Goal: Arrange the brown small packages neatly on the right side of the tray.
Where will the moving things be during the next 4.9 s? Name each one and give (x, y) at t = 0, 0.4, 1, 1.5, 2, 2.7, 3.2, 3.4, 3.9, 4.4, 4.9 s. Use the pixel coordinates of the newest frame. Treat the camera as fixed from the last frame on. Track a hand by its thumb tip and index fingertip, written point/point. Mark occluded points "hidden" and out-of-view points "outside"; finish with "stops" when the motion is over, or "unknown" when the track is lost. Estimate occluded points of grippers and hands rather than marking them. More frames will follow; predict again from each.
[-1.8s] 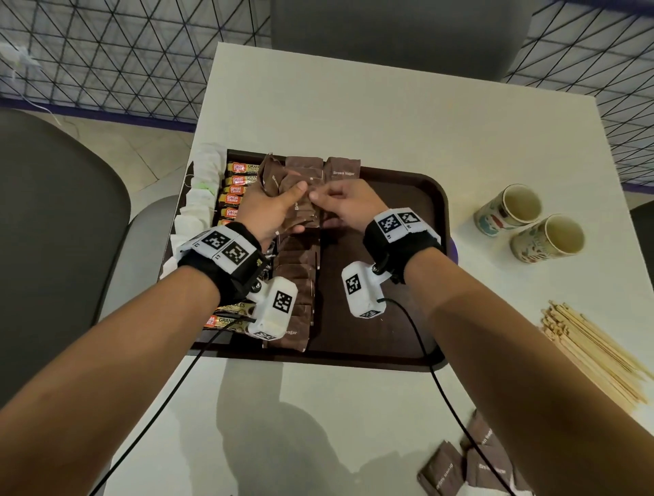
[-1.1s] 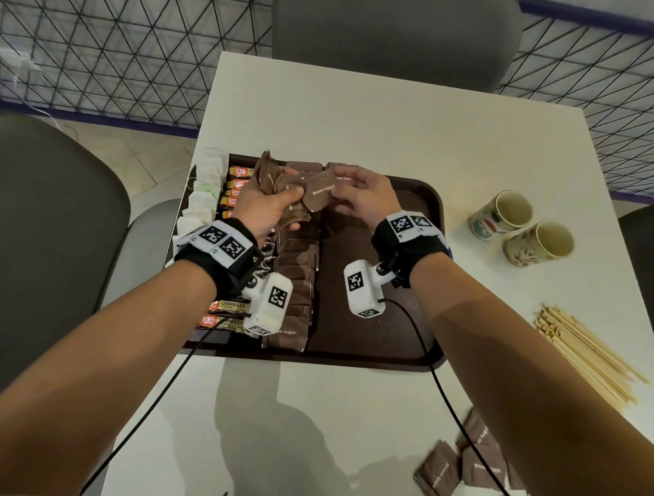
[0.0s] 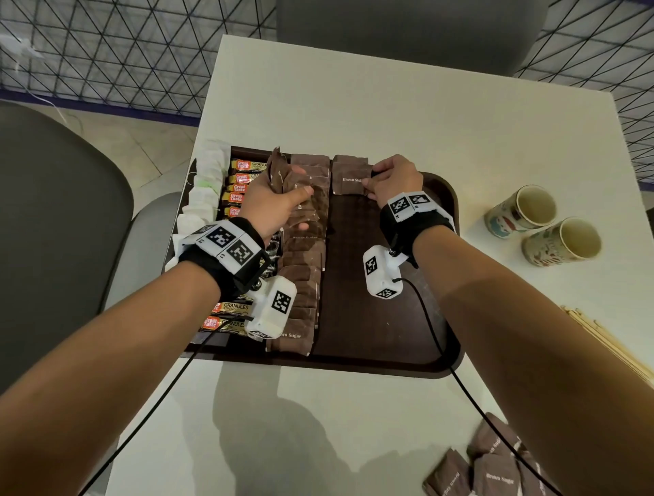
bunch of brown sugar packets: (288, 182) (287, 184) (285, 183) (287, 190) (287, 203) (290, 204) (288, 202) (288, 200) (286, 199) (291, 200) (301, 205)
brown sugar packet: hidden hidden hidden hidden (321, 191) (338, 201) (358, 190) (353, 189) (350, 190) (350, 190) hidden
left hand: (311, 189)/(308, 178) (309, 191)/(306, 179) (308, 190)/(305, 179) (314, 199)/(309, 185) (306, 200)/(303, 200) (304, 192)/(304, 199) (302, 187)/(302, 192) (301, 185)/(302, 189) (300, 183)/(301, 189) (305, 183)/(307, 189) (320, 192)/(325, 201)
right hand: (362, 182)/(372, 172) (363, 182)/(373, 173) (364, 176)/(379, 170) (313, 193)/(313, 196) (343, 184)/(345, 189) (354, 192)/(354, 188) (371, 184)/(368, 179) (367, 183)/(366, 179) (360, 184)/(362, 180) (355, 167)/(365, 163) (312, 185)/(305, 171)

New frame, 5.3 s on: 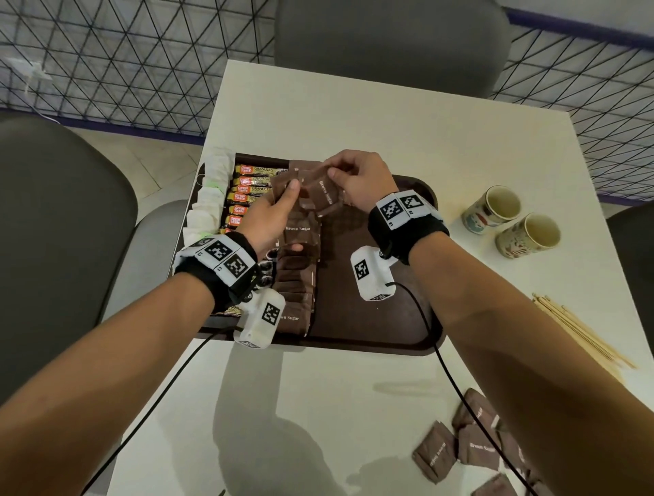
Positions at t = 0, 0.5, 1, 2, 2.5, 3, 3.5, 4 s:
bunch of brown sugar packets: (293, 202) (292, 201) (288, 199) (288, 199) (289, 201) (303, 228) (291, 216) (291, 214)
brown sugar packet: (324, 191) (318, 194) (350, 183) (343, 196) (341, 199) hidden hidden hidden
brown sugar packet: hidden hidden hidden hidden hidden (304, 197) (319, 195) (349, 201)
left hand: (297, 178)/(307, 195) (302, 187)/(303, 188) (298, 185)/(301, 190) (298, 185)/(304, 192) (300, 186)/(308, 194) (320, 219)/(322, 217) (302, 191)/(301, 197) (307, 211)/(302, 194)
right hand: (330, 171)/(320, 170) (318, 181)/(322, 181) (361, 183)/(363, 179) (355, 198)/(357, 200) (357, 198)/(361, 199) (302, 191)/(305, 189) (324, 191)/(330, 192) (362, 204)/(361, 200)

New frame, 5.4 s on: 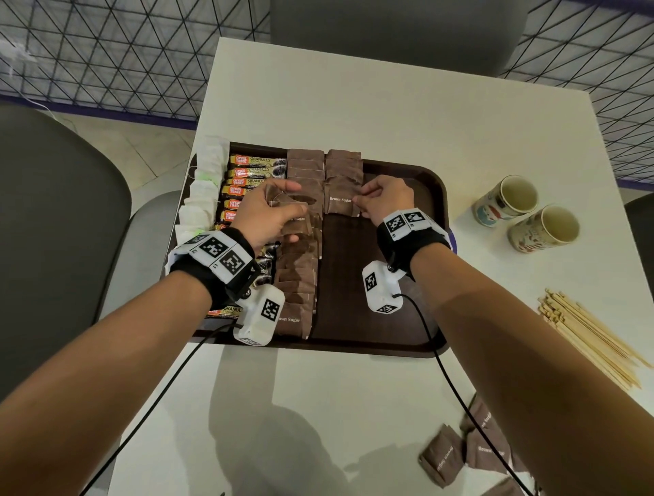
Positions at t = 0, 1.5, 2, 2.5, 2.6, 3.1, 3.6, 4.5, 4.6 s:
brown sugar packet: hidden (319, 207) (351, 197) (342, 208) (342, 209) (342, 207) (342, 205) stops
brown sugar packet: hidden hidden hidden hidden hidden hidden (306, 210) (349, 223) (350, 221)
left hand: (306, 207)/(301, 188) (305, 206)/(297, 187) (294, 202)/(290, 188) (296, 204)/(294, 189) (296, 204)/(294, 190) (297, 204)/(295, 190) (317, 215)/(304, 195) (296, 203)/(301, 198) (298, 204)/(301, 199)
right hand: (354, 197)/(360, 194) (323, 193)/(323, 183) (363, 197)/(359, 185) (355, 207)/(363, 195) (354, 206)/(365, 193) (352, 192)/(370, 186) (310, 200)/(316, 204) (356, 225)/(364, 222) (359, 226)/(365, 222)

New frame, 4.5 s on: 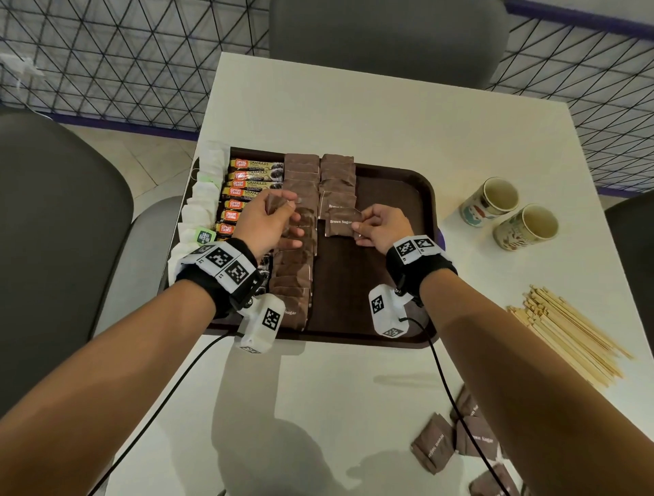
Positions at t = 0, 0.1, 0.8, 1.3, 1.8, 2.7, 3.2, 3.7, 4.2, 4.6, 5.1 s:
brown sugar packet: hidden hidden hidden hidden hidden (301, 210) (320, 220) (343, 234) (336, 234) stops
left hand: (293, 202)/(297, 197) (294, 203)/(297, 197) (291, 206)/(296, 199) (289, 206)/(293, 200) (289, 206)/(293, 199) (317, 221)/(309, 203) (303, 206)/(305, 206) stops
right hand: (350, 224)/(357, 221) (352, 225)/(358, 221) (357, 198)/(360, 208) (353, 195)/(355, 202) (349, 212)/(352, 213) (317, 206)/(323, 207) (329, 214)/(335, 211) (351, 228)/(354, 225) stops

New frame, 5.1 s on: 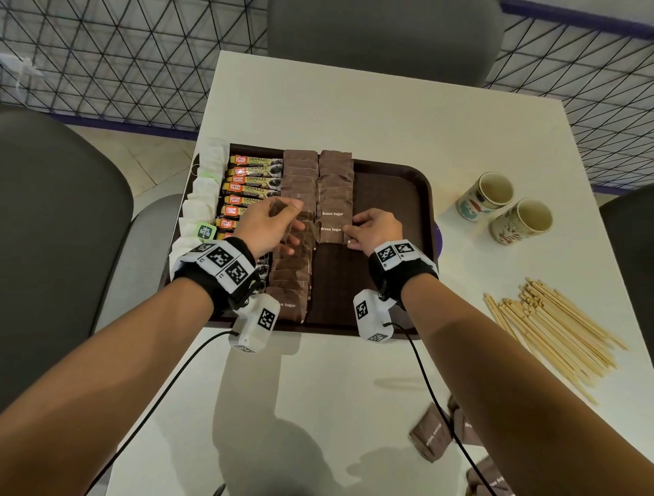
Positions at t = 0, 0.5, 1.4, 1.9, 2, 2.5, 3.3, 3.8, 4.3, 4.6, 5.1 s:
brown sugar packet: hidden (298, 220) (334, 235) (335, 242) stops
brown sugar packet: (431, 433) (431, 433) (431, 433) (431, 433) (431, 433) (431, 433) (435, 434) (462, 415) (483, 410) (462, 407) hidden
bunch of brown sugar packets: hidden hidden hidden hidden hidden hidden (470, 393) (501, 391) (503, 398) (504, 369) (500, 382)
left hand: (301, 200)/(302, 204) (302, 222)/(301, 199) (304, 229)/(310, 222) (328, 250)/(329, 238) (328, 253)/(328, 240) (326, 254)/(326, 237) (449, 450)/(432, 385) (471, 436)/(451, 385) (491, 441)/(467, 372) (472, 404)/(445, 392) (522, 394)/(505, 370)
right hand: (345, 225)/(351, 219) (341, 209)/(355, 207) (341, 228)/(346, 227) (344, 240)/(349, 234) (344, 241)/(350, 234) (343, 240)/(355, 231) (471, 397)/(483, 339) (505, 431)/(510, 359) (503, 424)/(496, 378) (505, 382)/(506, 353) (494, 407)/(500, 372)

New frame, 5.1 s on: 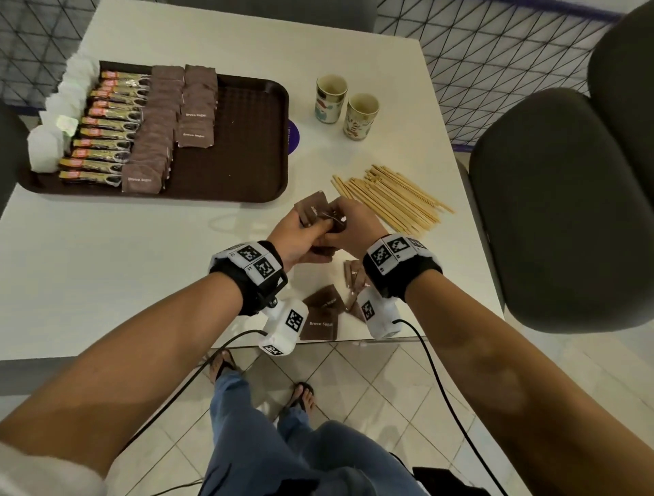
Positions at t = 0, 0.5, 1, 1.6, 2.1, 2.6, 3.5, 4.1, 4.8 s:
bunch of brown sugar packets: (319, 215) (319, 223) (296, 227) (287, 224) (277, 215) (249, 210) (239, 243) (185, 181) (132, 139)
small stack of brown sugar packets: (355, 286) (366, 290) (336, 269) (329, 258) (296, 215) hidden hidden hidden hidden
brown sugar packet: (325, 300) (325, 300) (325, 300) (325, 300) (325, 300) (325, 300) (294, 278) (199, 145) (192, 122)
brown sugar packet: (320, 324) (320, 324) (320, 324) (320, 324) (320, 324) (320, 324) (312, 303) (219, 155) (207, 132)
left hand: (332, 219)/(328, 211) (325, 224)/(321, 206) (302, 225)/(300, 211) (288, 223)/(288, 212) (275, 194)/(287, 191) (275, 222)/(255, 193) (261, 242)/(242, 219) (201, 180)/(186, 163) (140, 133)/(138, 128)
right hand: (315, 235)/(326, 213) (362, 311)/(372, 252) (332, 277)/(339, 241) (327, 260)/(331, 238) (285, 213)/(291, 201) (262, 180)/(250, 190) (296, 288)/(295, 270) (214, 158)/(216, 147) (216, 126)/(220, 122)

